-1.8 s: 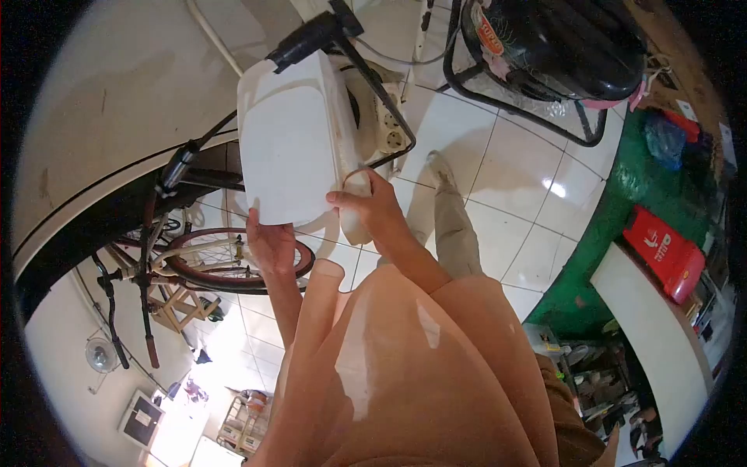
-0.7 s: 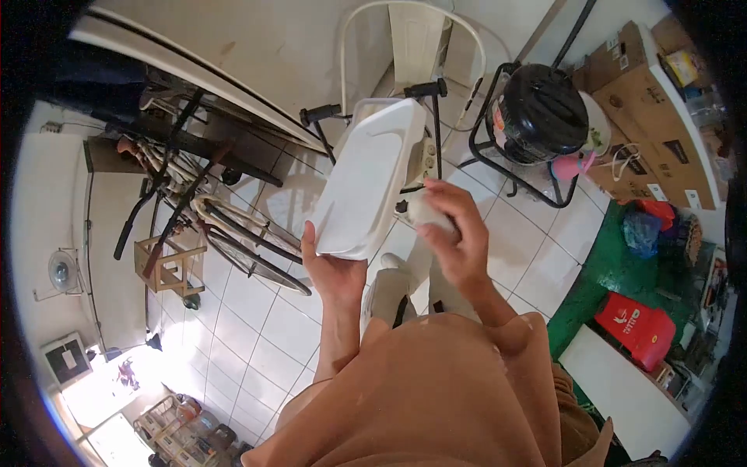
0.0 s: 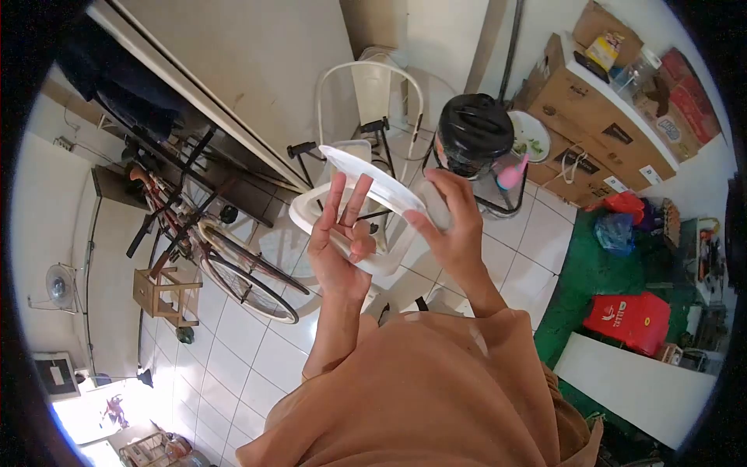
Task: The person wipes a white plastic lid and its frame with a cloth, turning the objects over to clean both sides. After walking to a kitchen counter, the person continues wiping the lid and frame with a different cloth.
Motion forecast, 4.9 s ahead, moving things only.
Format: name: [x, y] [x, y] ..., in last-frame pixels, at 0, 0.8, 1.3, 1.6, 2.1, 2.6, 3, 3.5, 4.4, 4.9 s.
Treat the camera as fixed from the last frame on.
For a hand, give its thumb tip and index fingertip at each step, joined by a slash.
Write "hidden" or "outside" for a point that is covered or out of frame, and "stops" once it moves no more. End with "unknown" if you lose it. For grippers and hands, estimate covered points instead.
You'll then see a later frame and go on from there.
white plastic hinged lid with frame: [362, 204] [522, 229] [501, 224] [502, 223] [500, 236] [502, 246] [500, 241] [493, 249] [499, 243] [484, 237]
white wiping cloth: [434, 204] hidden hidden [611, 155] [513, 112] [518, 127] [551, 119] [486, 144] [472, 167] [450, 212]
left hand: [325, 206]/[339, 175] [426, 195]/[429, 170] [459, 179]/[462, 173] [459, 169]/[455, 150] [472, 188]/[461, 164] [474, 204]/[461, 194] [464, 202]/[451, 195] [468, 199]/[455, 185] [453, 155]/[463, 153] [425, 133]/[443, 139]
right hand: [414, 207]/[430, 174] [599, 162]/[584, 150] [579, 146]/[565, 138] [621, 169]/[629, 146] [523, 131]/[529, 113] [537, 146]/[542, 124] [550, 146]/[551, 129] [494, 164]/[500, 147] [480, 198]/[488, 183] [470, 232]/[465, 220]

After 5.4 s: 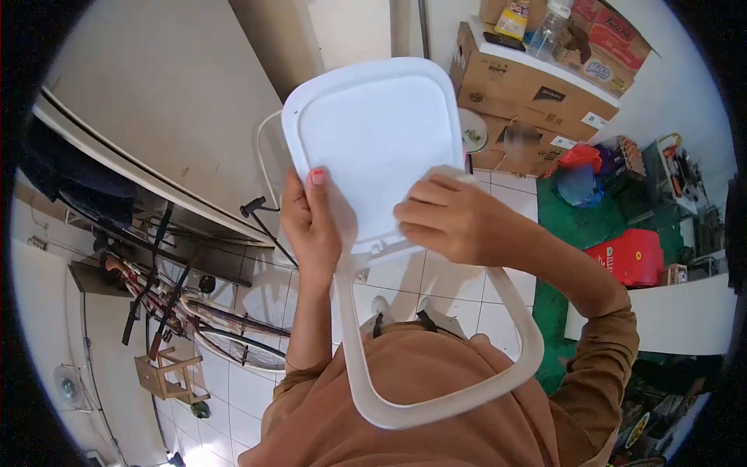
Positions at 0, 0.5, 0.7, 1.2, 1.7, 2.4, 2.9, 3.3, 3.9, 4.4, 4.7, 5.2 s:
white plastic hinged lid with frame: [391, 222] [377, 211] [391, 216] [409, 222] [421, 232] [399, 252] [357, 223] [358, 217] [362, 214] [355, 214] [341, 216] [328, 195]
white wiping cloth: [399, 206] [426, 182] [431, 130] [423, 95] [401, 95] [424, 96] [425, 171] [426, 157] [428, 177] [430, 192] [431, 201] [458, 274]
left hand: [316, 171]/[327, 183] [290, 178]/[301, 179] [303, 177]/[311, 191] [325, 183]/[332, 187] [358, 203]/[352, 210] [325, 211]/[326, 224] [255, 195]/[269, 192] [253, 190]/[269, 186] [272, 193]/[281, 198] [273, 188]/[285, 197] [240, 201]/[254, 201] [225, 236]/[222, 214]
right hand: [427, 240]/[418, 228] [439, 209]/[432, 202] [441, 161]/[434, 147] [439, 112]/[438, 104] [430, 112]/[429, 104] [442, 136]/[436, 119] [435, 205]/[433, 197] [438, 191]/[436, 183] [420, 231]/[417, 225] [396, 241]/[392, 239] [442, 203]/[442, 196] [452, 266]/[443, 260]

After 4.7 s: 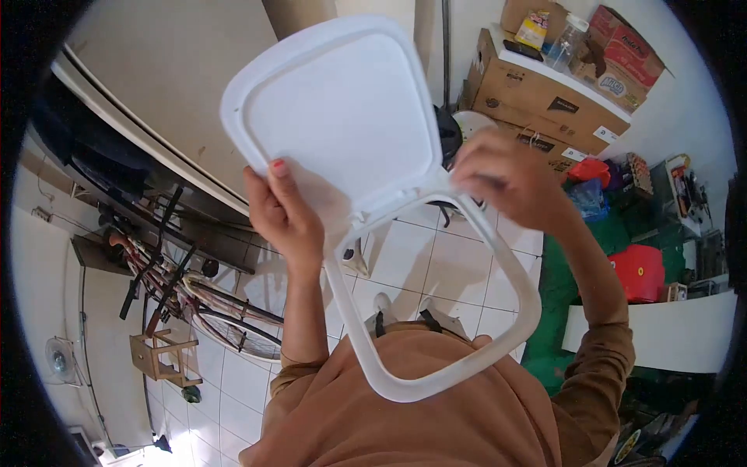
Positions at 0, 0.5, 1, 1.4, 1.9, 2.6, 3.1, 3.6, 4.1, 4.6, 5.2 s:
white plastic hinged lid with frame: [373, 187] [363, 165] [394, 209] [387, 173] [371, 162] [360, 147] [337, 133] [326, 121] [307, 115] [305, 115] [306, 108]
white wiping cloth: [458, 181] [479, 251] [461, 255] [449, 257] [474, 168] [450, 170] [451, 169] [448, 165] [466, 164] [454, 174] [433, 197]
left hand: [277, 160]/[287, 165] [253, 197]/[250, 179] [348, 195]/[358, 170] [324, 177]/[336, 170] [318, 172]/[340, 186] [300, 163]/[316, 170] [292, 152]/[307, 158] [271, 146]/[294, 146] [263, 146]/[282, 149] [258, 143]/[276, 144] [259, 132]/[277, 137]
right hand: [468, 184]/[468, 177] [476, 242]/[465, 238] [451, 235]/[443, 231] [451, 232]/[442, 237] [473, 179]/[483, 156] [448, 195]/[447, 182] [454, 189]/[452, 176] [458, 178]/[456, 163] [467, 176]/[464, 154] [467, 188]/[456, 169] [448, 209]/[436, 198]

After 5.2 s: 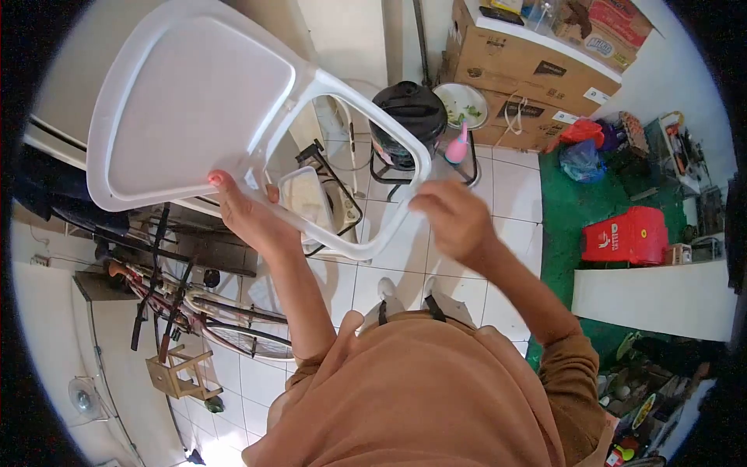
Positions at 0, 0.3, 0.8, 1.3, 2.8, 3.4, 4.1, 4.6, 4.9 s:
white plastic hinged lid with frame: [257, 126] [253, 128] [252, 133] [260, 139] [283, 125] [283, 133] [322, 144] [362, 152] [348, 152]
white wiping cloth: [414, 201] [419, 191] [418, 188] [425, 183] [358, 228] [406, 205] [472, 213] [487, 205] [478, 207]
left hand: [208, 170]/[236, 162] [211, 175]/[233, 164] [210, 176]/[232, 166] [211, 182]/[234, 168] [248, 168]/[262, 157] [251, 177]/[261, 168] [293, 207]/[317, 168] [264, 184]/[285, 156] [251, 187]/[273, 157]
right hand: [433, 210]/[418, 202] [433, 208]/[426, 197] [426, 205]/[420, 194] [431, 198]/[426, 186] [377, 238]/[365, 228] [405, 202]/[404, 193] [464, 173]/[453, 181] [491, 202]/[494, 176] [488, 202]/[488, 176]

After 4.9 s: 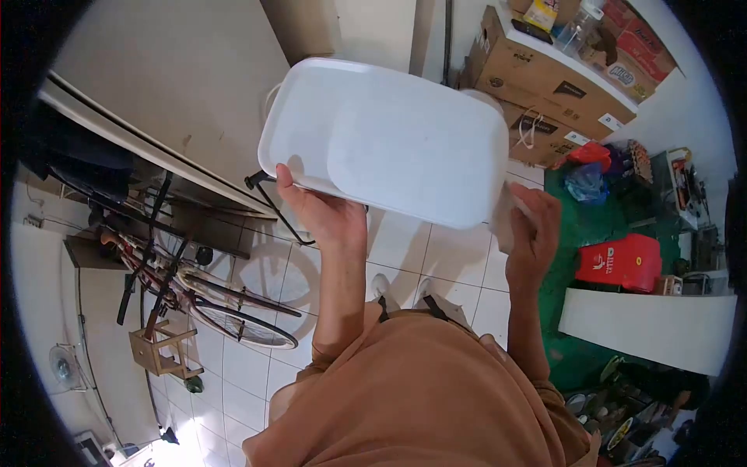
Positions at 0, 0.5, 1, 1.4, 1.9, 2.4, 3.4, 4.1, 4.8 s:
white plastic hinged lid with frame: [388, 142] [402, 140] [383, 135] [383, 131] [376, 119] [358, 119] [410, 180] [402, 184] [402, 202]
white wiping cloth: [509, 216] [466, 110] [446, 126] [378, 221] [380, 248] [456, 172] [411, 119] [429, 108] [383, 168]
left hand: [279, 165]/[304, 137] [343, 154]/[346, 136] [324, 157]/[330, 138] [307, 156]/[312, 136] [280, 149]/[290, 123] [291, 154]/[302, 136] [332, 165]/[360, 156] [320, 171]/[345, 158] [322, 139]/[344, 137]
right hand: [518, 212]/[522, 188] [472, 126]/[472, 97] [466, 152]/[456, 127] [405, 234]/[391, 214] [404, 259]/[395, 247] [465, 189]/[460, 151] [424, 134]/[412, 119] [444, 116]/[430, 95] [392, 176]/[375, 181]

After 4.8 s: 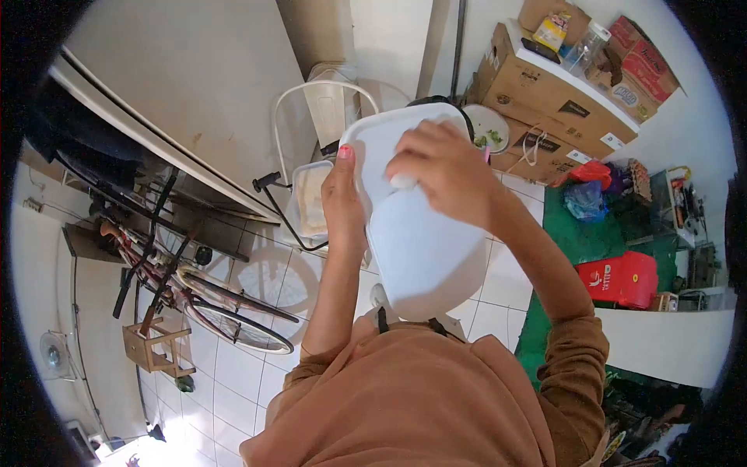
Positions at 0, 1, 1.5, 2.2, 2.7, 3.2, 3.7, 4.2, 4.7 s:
white plastic hinged lid with frame: [418, 212] [398, 182] [379, 189] [402, 195] [400, 204] [374, 213] [369, 208] [419, 196] [438, 182]
white wiping cloth: [403, 179] [468, 176] [488, 162] [422, 186] [455, 163] [433, 161] [446, 177] [419, 203] [393, 217]
left hand: [345, 146]/[364, 147] [322, 150]/[332, 145] [314, 180]/[304, 161] [382, 218]/[364, 205] [386, 227]/[368, 218] [354, 237]/[336, 228] [332, 246]/[314, 235] [392, 247]/[385, 212] [396, 231]/[385, 218]
right hand: [411, 187]/[395, 191] [465, 202]/[457, 177] [493, 186]/[497, 154] [436, 194]/[428, 164] [462, 179]/[455, 155] [441, 175]/[438, 150] [422, 197]/[425, 160] [432, 205]/[411, 179] [416, 236]/[408, 206]

